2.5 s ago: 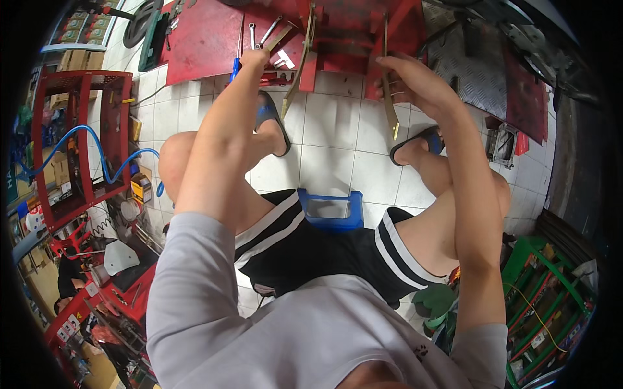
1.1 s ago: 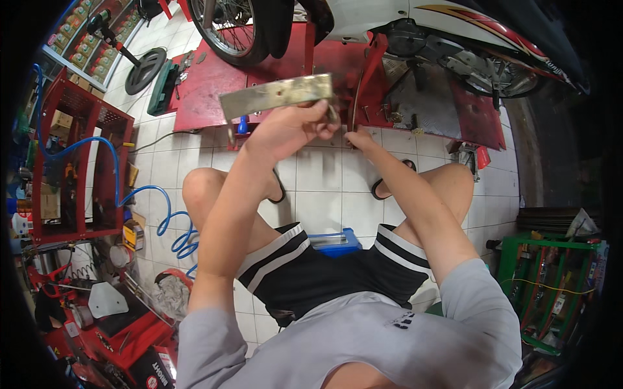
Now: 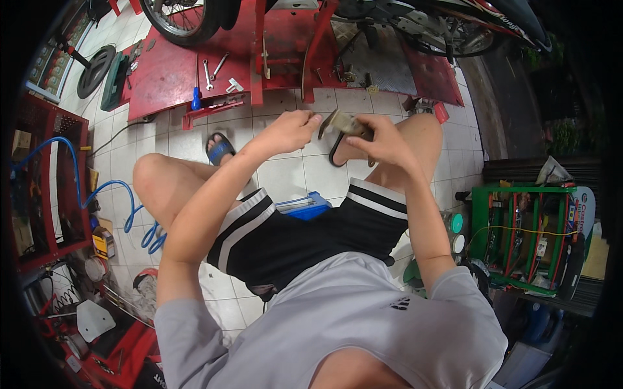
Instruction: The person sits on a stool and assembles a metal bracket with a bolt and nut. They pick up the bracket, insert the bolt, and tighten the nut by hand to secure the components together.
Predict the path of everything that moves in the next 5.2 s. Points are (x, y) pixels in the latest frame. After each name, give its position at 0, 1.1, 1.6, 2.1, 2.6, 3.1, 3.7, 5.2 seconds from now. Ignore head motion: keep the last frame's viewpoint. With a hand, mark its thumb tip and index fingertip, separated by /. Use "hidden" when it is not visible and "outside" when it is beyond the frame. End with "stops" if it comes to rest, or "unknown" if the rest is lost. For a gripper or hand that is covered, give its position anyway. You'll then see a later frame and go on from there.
brass U-shaped bracket: (347, 124) (285, 155) (290, 151) (303, 140) (311, 137) (316, 149) (307, 144) (330, 73)
left hand: (320, 126)/(312, 123) (301, 175)/(302, 176) (307, 176)/(305, 175) (320, 161)/(323, 160) (339, 142)/(344, 135) (348, 154)/(351, 154) (341, 153)/(342, 152) (238, 61)/(238, 61)
right hand: (351, 140)/(354, 129) (349, 90)/(354, 90) (344, 87)/(348, 83) (348, 86)/(349, 82) (348, 58)/(347, 55) (273, 70)/(271, 71) (273, 72)/(272, 74) (335, 77)/(328, 86)

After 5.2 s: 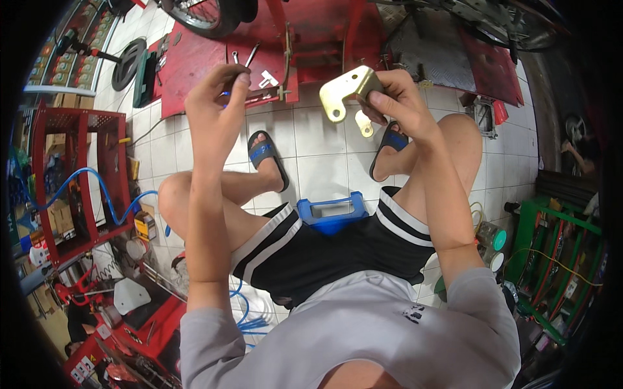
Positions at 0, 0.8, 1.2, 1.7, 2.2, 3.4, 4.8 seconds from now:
brass U-shaped bracket: (360, 89) (315, 95) (313, 94) (311, 98) (314, 104) (338, 111) (321, 98)
short steel bolt: hidden (282, 93) (285, 93) (285, 90) hidden (297, 100) hidden
left hand: (245, 77)/(247, 74) (278, 94)/(279, 90) (281, 95)/(280, 90) (293, 103)/(282, 98) (293, 92)/(288, 102) (291, 102)/(286, 113) (291, 91)/(291, 88)
right hand: (366, 96)/(359, 106) (316, 100)/(329, 103) (318, 101)/(326, 95) (315, 103)/(314, 94) (314, 111)/(311, 101) (382, 70)/(381, 65) (306, 95)/(303, 91)

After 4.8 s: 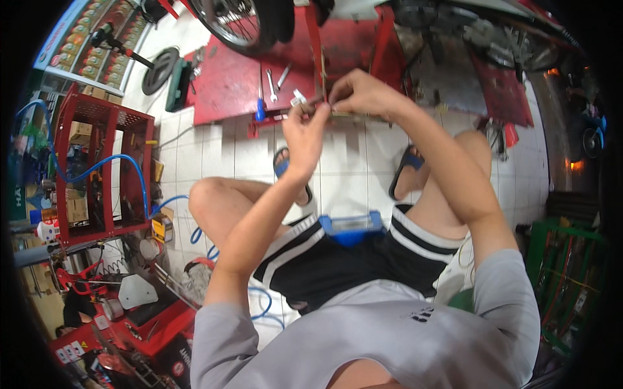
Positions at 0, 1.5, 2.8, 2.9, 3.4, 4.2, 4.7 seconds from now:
brass U-shaped bracket: (350, 114) (359, 123) stops
left hand: (324, 105)/(324, 104) (316, 107)/(318, 112) (317, 107)/(317, 116) (317, 108)/(316, 116) (319, 107)/(318, 114) stops
right hand: (337, 110)/(334, 107) (333, 113)/(330, 108) (330, 110)/(331, 111) (330, 101)/(335, 110) (328, 100)/(330, 106) (322, 83)/(330, 110) (321, 81)/(328, 111)

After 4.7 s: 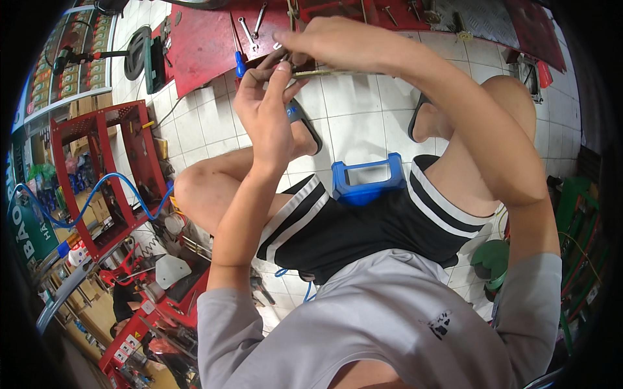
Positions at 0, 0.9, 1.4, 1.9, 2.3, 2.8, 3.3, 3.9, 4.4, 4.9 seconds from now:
brass U-shaped bracket: (341, 72) (347, 70) (343, 69) (341, 70) (335, 64) (328, 59) (322, 54) (331, 51) stops
left hand: (279, 65)/(282, 66) (279, 63)/(282, 70) (280, 63)/(285, 70) (280, 65)/(285, 72) (280, 66)/(285, 73) (283, 67)/(288, 73) (291, 49)/(285, 47) (255, 11)/(252, 19) (253, 5)/(251, 12) outside
right hand: (271, 31)/(300, 62) (278, 14)/(292, 40) (302, 61)/(303, 53) (304, 66)/(302, 56) (304, 67)/(311, 61) (297, 68)/(307, 63) (299, 41)/(304, 33) (419, 26)/(420, 30) (414, 15)/(415, 14) (390, 17)/(389, 12)

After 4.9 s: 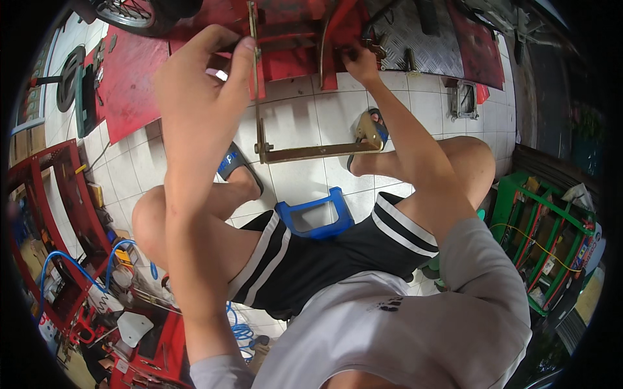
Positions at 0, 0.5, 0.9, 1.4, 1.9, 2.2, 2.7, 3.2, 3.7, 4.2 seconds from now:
brass U-shaped bracket: (319, 152) (319, 152) (319, 152) (373, 136) (351, 134) (333, 134) (322, 133) (326, 132) (330, 132) (335, 131)
curved brass lever arm: (322, 53) (333, 74) (349, 86) (358, 86) (359, 83) (374, 86) (355, 76) (343, 70) (333, 74) (325, 69)
left hand: (253, 43)/(244, 49) (276, 57)/(264, 56) (331, 102)/(312, 79) (374, 149)/(347, 133) (364, 128)/(333, 130) (353, 129)/(329, 133) (340, 127)/(334, 115) (341, 134)/(335, 115) (345, 135)/(338, 121) (350, 132)/(341, 124)
right hand: (342, 54)/(341, 48) (342, 87)/(338, 90) (366, 93)/(355, 92) (355, 94)/(344, 94) (348, 102)/(334, 103) (368, 98)/(364, 97) (367, 125)/(355, 118) (364, 120)/(350, 114) (364, 127)/(358, 125) (369, 124)/(367, 124)

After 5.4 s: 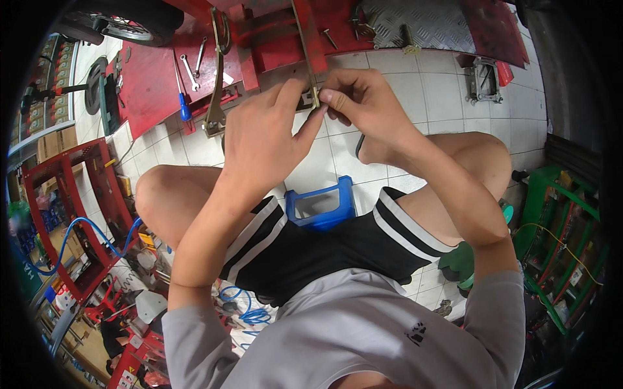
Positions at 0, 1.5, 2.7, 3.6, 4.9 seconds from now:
brass U-shaped bracket: (305, 106) (271, 122) (242, 126) (318, 100) (309, 103)
curved brass lever arm: (306, 53) (352, 58) (329, 44) (316, 40) (307, 37)
small steel nut: hidden hidden (348, 57) (339, 73) hidden
left hand: (318, 111)/(302, 90) (332, 163)/(340, 140) (325, 109)/(327, 84) (323, 102)/(321, 77) (322, 108)/(317, 69)
right hand: (319, 95)/(323, 105) (380, 49)/(381, 53) (352, 61)/(353, 59) (344, 75)/(343, 64) (323, 89)/(325, 98)

